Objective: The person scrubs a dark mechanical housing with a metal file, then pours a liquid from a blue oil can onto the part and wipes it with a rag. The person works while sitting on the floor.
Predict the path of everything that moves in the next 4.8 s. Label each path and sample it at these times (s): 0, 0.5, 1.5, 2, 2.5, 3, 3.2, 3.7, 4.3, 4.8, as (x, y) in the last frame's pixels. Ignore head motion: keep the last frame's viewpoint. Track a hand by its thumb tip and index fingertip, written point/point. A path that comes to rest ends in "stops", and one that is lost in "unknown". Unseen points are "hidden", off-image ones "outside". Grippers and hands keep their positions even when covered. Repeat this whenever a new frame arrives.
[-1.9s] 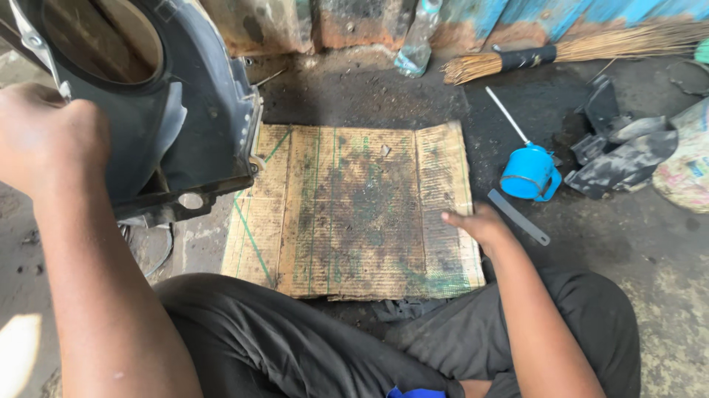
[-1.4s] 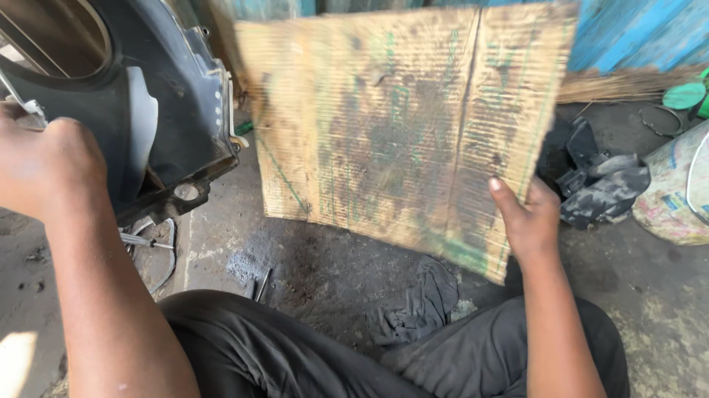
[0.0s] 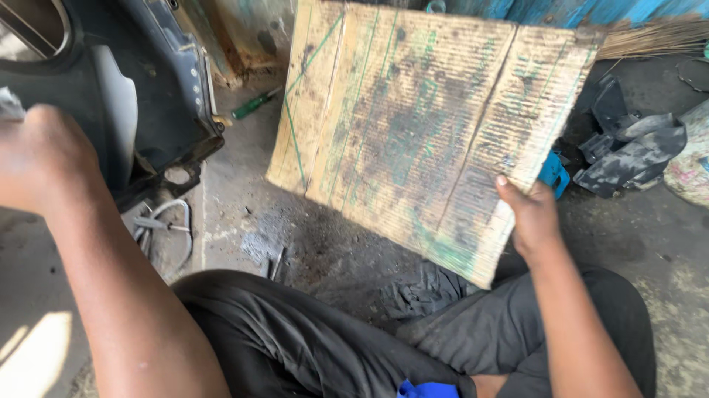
stained cardboard sheet: (419, 130) (390, 211) (370, 214) stops
dark housing with round opening: (94, 83) (180, 81) (408, 184) (405, 214) (378, 187) (366, 185) (365, 181) (360, 185) (361, 187) (354, 196)
blue oil can: (552, 176) (552, 176) (552, 176) (552, 176) (552, 176) (538, 177) (539, 175) (524, 174) (535, 180) (530, 211)
left hand: (41, 135)/(49, 139) (115, 120)/(92, 110) (352, 213)/(383, 165) (455, 275)/(440, 238) (375, 245)/(377, 240) (389, 258)/(388, 255) (402, 252)/(396, 246) (398, 246)/(393, 239) (400, 236)/(390, 228) (378, 265)/(380, 245)
right hand: (500, 182)/(496, 171) (471, 203)/(505, 171) (566, 171)/(565, 167) outside (568, 170)/(569, 191) (571, 160)/(573, 175) (573, 156)/(567, 174) (567, 151)/(554, 171) (588, 149)/(579, 165) (571, 147)/(568, 163)

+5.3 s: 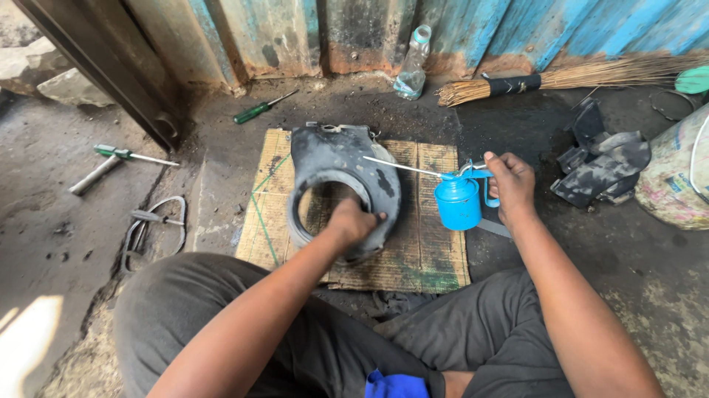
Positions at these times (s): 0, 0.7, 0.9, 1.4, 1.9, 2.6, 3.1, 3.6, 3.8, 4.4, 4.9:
dark housing with round opening: (343, 186) (328, 176) (330, 175) (332, 173) (331, 174) (309, 155) (307, 162) (307, 165) (309, 166) (308, 170) (307, 172)
blue oil can: (458, 202) (439, 198) (440, 198) (429, 203) (430, 215) (422, 205) (420, 206) (418, 205) (418, 204) (413, 195) (411, 197)
left hand: (381, 216)/(360, 205) (337, 222)/(326, 213) (340, 203)/(324, 195) (358, 198)/(332, 202) (350, 185)/(331, 197) (319, 157)/(303, 176) (322, 157)/(305, 179) (335, 181)/(305, 157) (354, 181)/(327, 143) (345, 179)/(327, 142) (345, 184)/(332, 143)
right hand: (489, 155)/(496, 171) (474, 165)/(474, 165) (477, 162)/(477, 165) (465, 167)/(464, 173) (461, 201)/(452, 214) (456, 182)/(448, 193) (454, 179)/(446, 192) (453, 178)/(447, 192) (452, 178)/(446, 192) (446, 180)/(439, 189) (445, 181)/(437, 190)

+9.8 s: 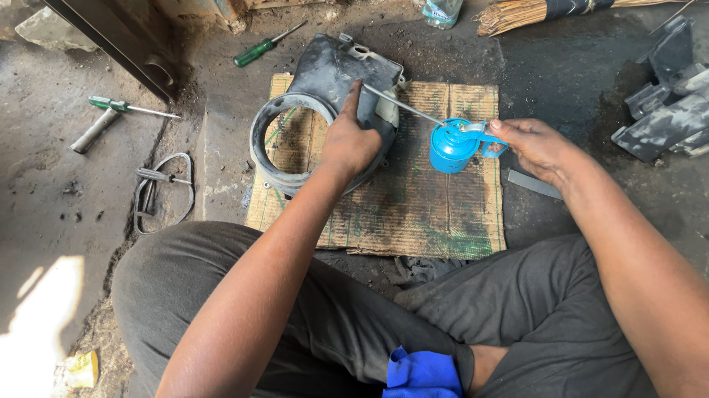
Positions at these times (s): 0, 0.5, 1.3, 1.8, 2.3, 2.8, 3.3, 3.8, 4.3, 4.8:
blue oil can: (453, 146) (452, 147) (452, 146) (452, 146) (453, 145) (453, 144) (479, 125) (483, 131) stops
dark gray rag: (424, 270) (424, 270) (424, 270) (424, 270) (424, 270) (424, 270) (424, 270) (424, 270) (420, 284) (459, 209)
left hand: (369, 134)/(354, 77) (368, 130)/(353, 77) (363, 129)/(338, 88) (360, 131)/(336, 90) (360, 129)/(337, 89) (360, 126)/(337, 88) (315, 98)/(289, 93) (326, 121)/(313, 117) (358, 137)/(349, 131) (456, 164)/(437, 153)
right hand: (494, 125)/(483, 135) (493, 124)/(481, 134) (494, 120)/(481, 131) (495, 118)/(481, 130) (494, 116)/(480, 128) (497, 114)/(483, 131) (529, 103)/(514, 113) (537, 138)/(556, 128) (413, 285)/(408, 274) (471, 166)/(466, 151)

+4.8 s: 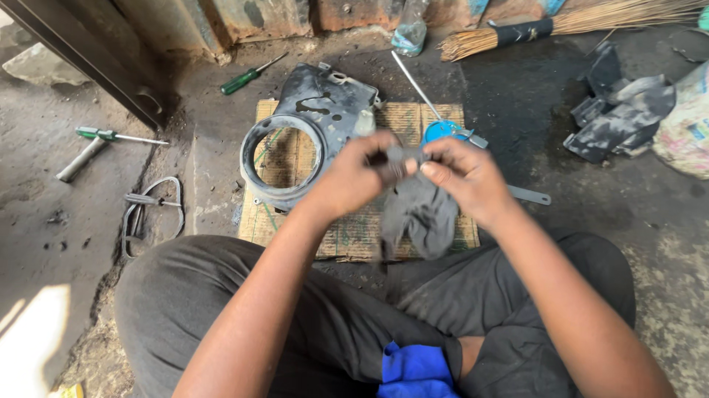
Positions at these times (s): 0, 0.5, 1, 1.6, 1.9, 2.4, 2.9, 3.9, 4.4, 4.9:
dark housing with round opening: (311, 134) (311, 134) (311, 134) (311, 134) (300, 136) (315, 158) (300, 158) (293, 151) stops
dark gray rag: (419, 208) (403, 177) (389, 190) (417, 206) (392, 212) (397, 215) (389, 217) (380, 221) (380, 189) (379, 223)
left hand: (411, 169)/(396, 162) (420, 136)/(406, 134) (401, 119)/(389, 129) (398, 195)/(390, 194) (323, 139)/(302, 158) (323, 178)/(303, 167) (302, 127)/(294, 149) (311, 130)/(300, 147) stops
right hand: (425, 171)/(420, 160) (416, 152)/(409, 130) (410, 178)/(392, 172) (417, 162)/(416, 161) (401, 181)/(401, 163) (410, 181)/(407, 163) (366, 258)/(347, 249) (356, 190)/(349, 177) (343, 200)/(338, 188) (349, 183)/(343, 171)

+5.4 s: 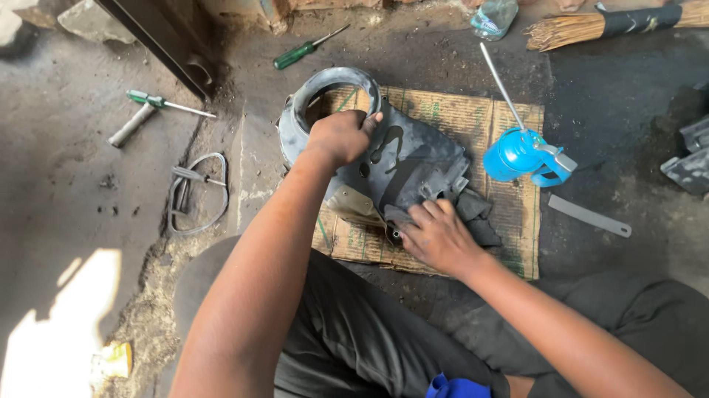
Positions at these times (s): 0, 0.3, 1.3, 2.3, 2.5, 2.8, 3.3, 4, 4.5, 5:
dark gray rag: (463, 216) (473, 217) (457, 213) (445, 219) (449, 225) (446, 223) (434, 222) (431, 228) (435, 229) (449, 223)
right hand: (410, 225)/(407, 214) (416, 220)/(411, 207) (426, 227)/(416, 211) (434, 225)/(436, 220) (439, 197)/(436, 182) (435, 209)/(430, 194) (430, 229)/(428, 215) (436, 237)/(434, 226) (439, 240)/(434, 224) (437, 244)/(431, 225)

